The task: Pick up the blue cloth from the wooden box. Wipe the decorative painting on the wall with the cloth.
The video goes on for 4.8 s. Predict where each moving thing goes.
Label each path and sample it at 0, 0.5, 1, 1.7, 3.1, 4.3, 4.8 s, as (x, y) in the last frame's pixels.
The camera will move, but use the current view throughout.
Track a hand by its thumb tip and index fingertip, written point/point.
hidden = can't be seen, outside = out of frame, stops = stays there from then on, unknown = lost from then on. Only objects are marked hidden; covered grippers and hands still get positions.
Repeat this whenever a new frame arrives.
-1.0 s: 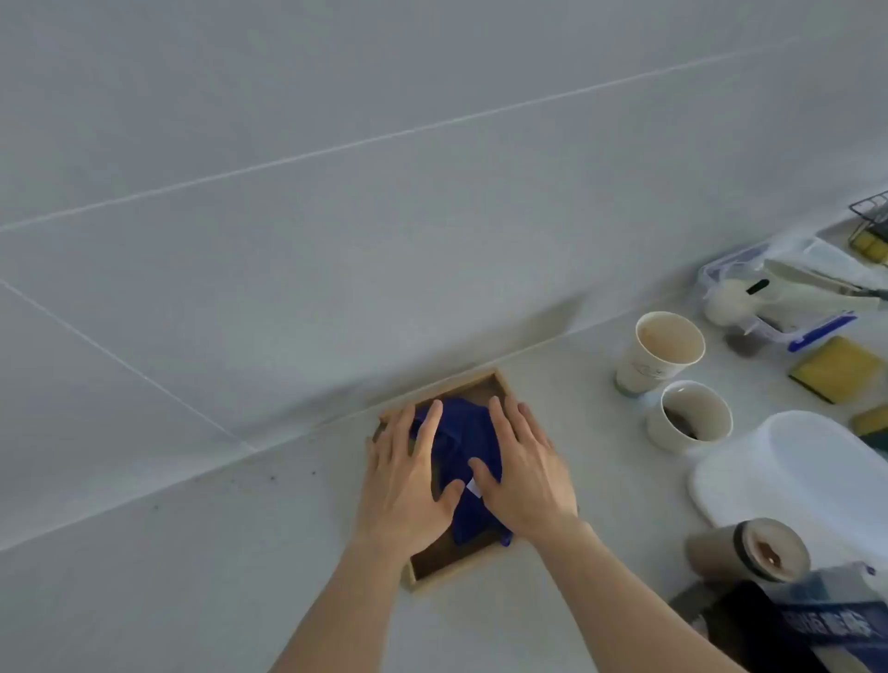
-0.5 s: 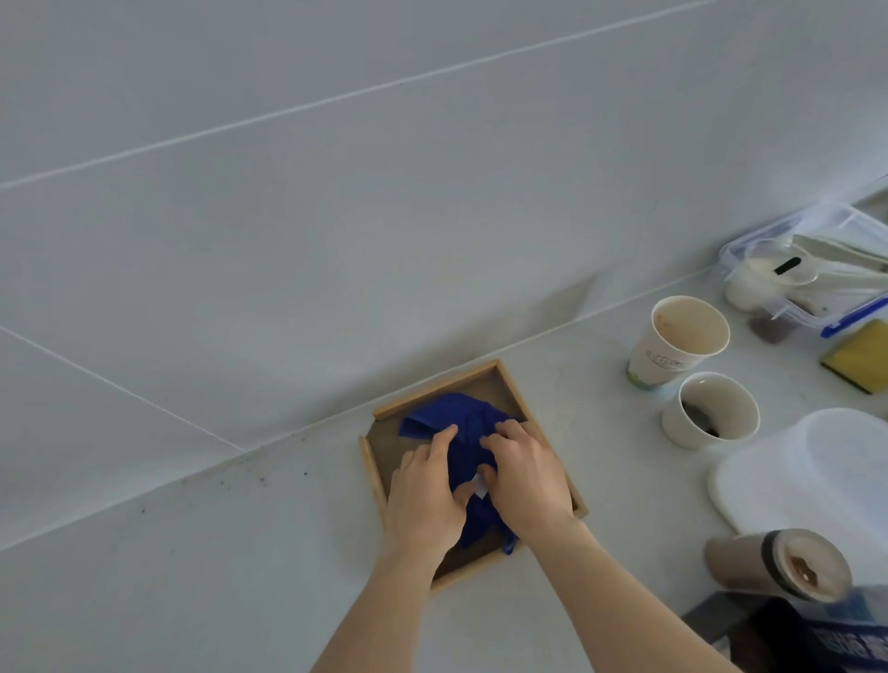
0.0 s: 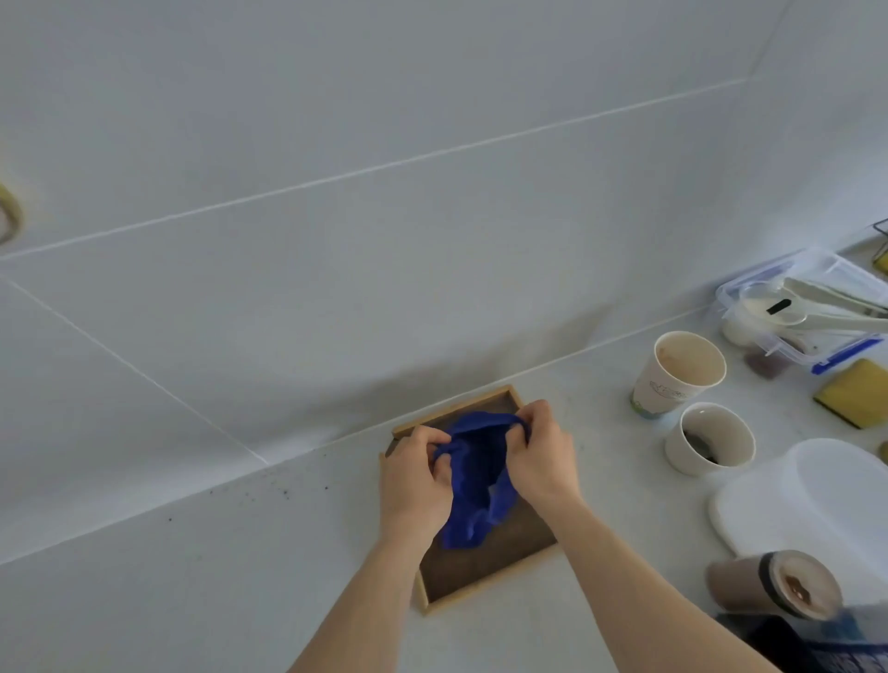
blue cloth: (476, 475) (390, 438) (83, 496) hidden hidden hidden hidden
left hand: (443, 456)/(452, 439) (320, 392)/(337, 371) (108, 372)/(22, 282) unknown
right hand: (518, 423)/(515, 422) (439, 363)/(425, 365) (195, 382)/(42, 337) unknown

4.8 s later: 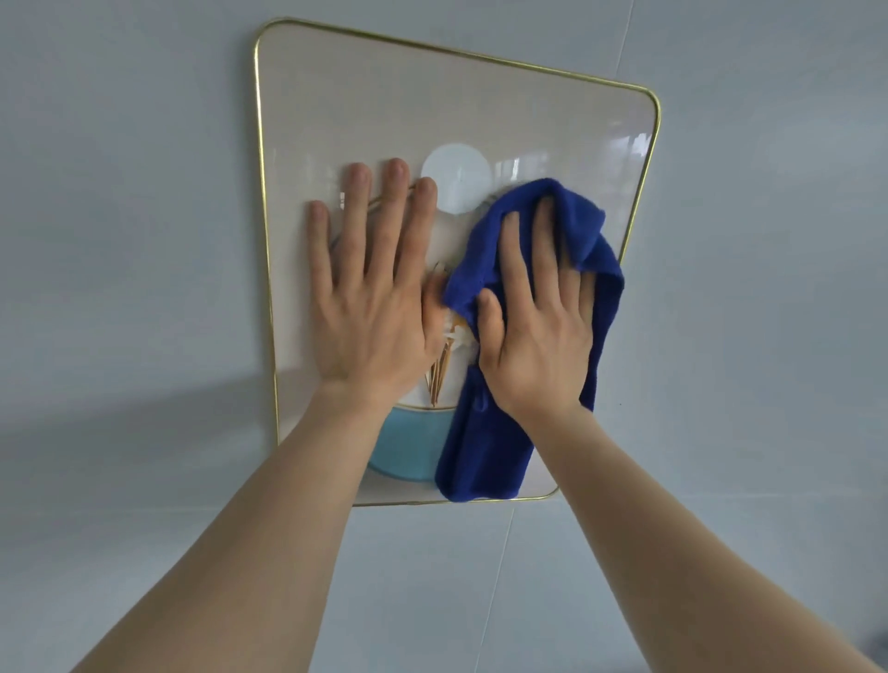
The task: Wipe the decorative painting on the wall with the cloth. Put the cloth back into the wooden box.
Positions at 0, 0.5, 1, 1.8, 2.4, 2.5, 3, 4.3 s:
blue cloth: (524, 333) (511, 441) (551, 542) (543, 666) outside outside (481, 624) outside
left hand: (430, 261)/(409, 182) (434, 263)/(410, 183) (439, 341)/(430, 267) (547, 620)/(519, 590) (468, 571)/(407, 543) (464, 585)/(420, 556) (362, 523)/(362, 508) (638, 644)/(637, 635)
right hand: (495, 277)/(517, 219) (529, 436)/(504, 376) (551, 499)/(529, 483) (552, 507)/(562, 463) (498, 597)/(509, 572) (494, 583)/(514, 565) (558, 550)/(556, 547) outside

